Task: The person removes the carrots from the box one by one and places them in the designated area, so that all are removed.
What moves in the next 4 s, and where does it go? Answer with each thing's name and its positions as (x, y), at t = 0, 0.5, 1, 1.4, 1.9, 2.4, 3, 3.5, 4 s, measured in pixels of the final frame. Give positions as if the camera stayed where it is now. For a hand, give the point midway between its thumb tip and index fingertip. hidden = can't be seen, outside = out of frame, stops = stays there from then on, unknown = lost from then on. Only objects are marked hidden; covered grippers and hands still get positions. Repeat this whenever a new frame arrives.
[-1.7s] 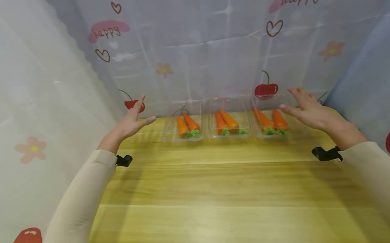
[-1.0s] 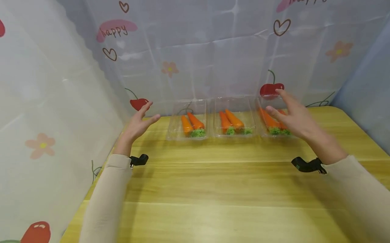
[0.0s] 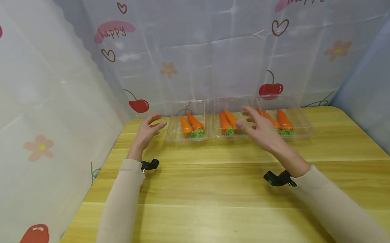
clear plastic clamshell box: (186, 122) (186, 122) (186, 122) (185, 122) (185, 124) (184, 126) (180, 130) (179, 131) (176, 134)
dark orange carrot: (195, 122) (195, 122) (195, 122) (194, 123) (192, 124) (186, 126) (182, 129) (181, 129) (178, 132)
light orange carrot: (186, 126) (186, 126) (186, 126) (185, 127) (183, 129) (179, 132) (177, 135) (176, 137) (174, 140)
left hand: (165, 119) (169, 120) (172, 121) (171, 123) (170, 126) (169, 131) (170, 137) (168, 139) (160, 141)
right hand: (240, 114) (224, 126) (209, 140) (199, 150) (194, 147) (192, 147) (190, 149) (185, 151) (186, 154)

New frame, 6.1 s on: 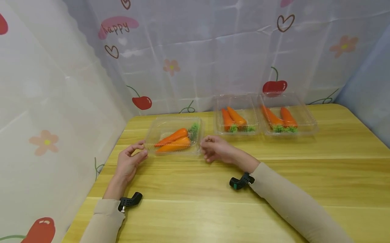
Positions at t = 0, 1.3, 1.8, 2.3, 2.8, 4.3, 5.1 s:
dark orange carrot: (173, 137) (173, 137) (173, 137) (173, 137) (173, 137) (176, 141) (177, 144)
light orange carrot: (175, 145) (175, 145) (176, 145) (175, 145) (176, 145) (177, 150) (178, 154)
right hand: (202, 145) (199, 155) (199, 154) (200, 153) (199, 151) (199, 113) (206, 97)

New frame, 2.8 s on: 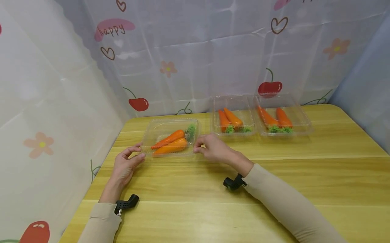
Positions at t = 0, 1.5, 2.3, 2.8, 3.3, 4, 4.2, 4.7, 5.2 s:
clear plastic clamshell box: (170, 138) (173, 140) (176, 142) (177, 144) stops
dark orange carrot: (170, 138) (172, 142) (174, 145) (174, 148) stops
light orange carrot: (172, 146) (174, 151) (175, 155) (176, 157) stops
left hand: (144, 153) (146, 152) (147, 156) (148, 160) stops
right hand: (196, 152) (195, 114) (202, 98) (203, 99) (199, 105) (184, 124) (178, 130) (173, 141) (174, 144)

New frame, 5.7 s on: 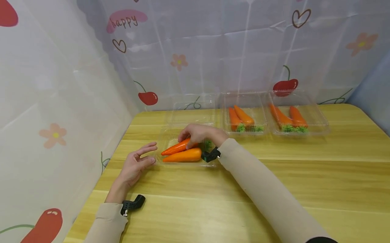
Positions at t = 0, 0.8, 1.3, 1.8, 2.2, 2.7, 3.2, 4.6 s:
dark orange carrot: (180, 146) (179, 138) (188, 121) (202, 103) (212, 98) (228, 100) (236, 102) (273, 103)
light orange carrot: (185, 156) (185, 156) (185, 156) (189, 155) (191, 153) (191, 152) (192, 151) (186, 151)
right hand: (184, 146) (183, 139) (191, 121) (205, 106) (214, 101) (229, 102) (237, 104) (275, 105)

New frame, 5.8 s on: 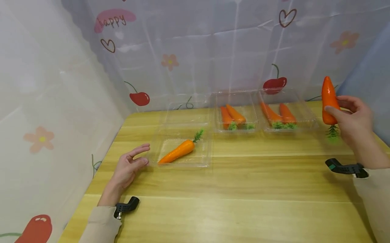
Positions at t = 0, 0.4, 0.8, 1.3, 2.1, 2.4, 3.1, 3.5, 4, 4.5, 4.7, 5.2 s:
dark orange carrot: (330, 101) (328, 110) (322, 117) (318, 121) (318, 124) (317, 125) (322, 126) stops
right hand: (330, 102) (331, 110) (325, 117) (323, 122) (322, 120) (322, 116) (311, 103) (293, 100) (269, 102) (244, 106) (234, 109) (215, 122)

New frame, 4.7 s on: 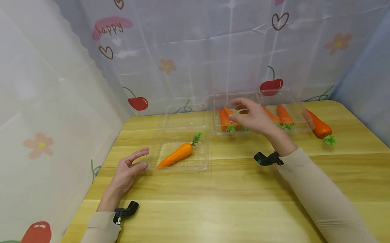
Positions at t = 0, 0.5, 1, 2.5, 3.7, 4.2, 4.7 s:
light orange carrot: (178, 155) (178, 155) (178, 155) (178, 155) (177, 157) (175, 153) (176, 141)
right hand: (231, 111) (212, 124) (200, 128) (174, 149) (179, 158) (178, 154) (177, 143)

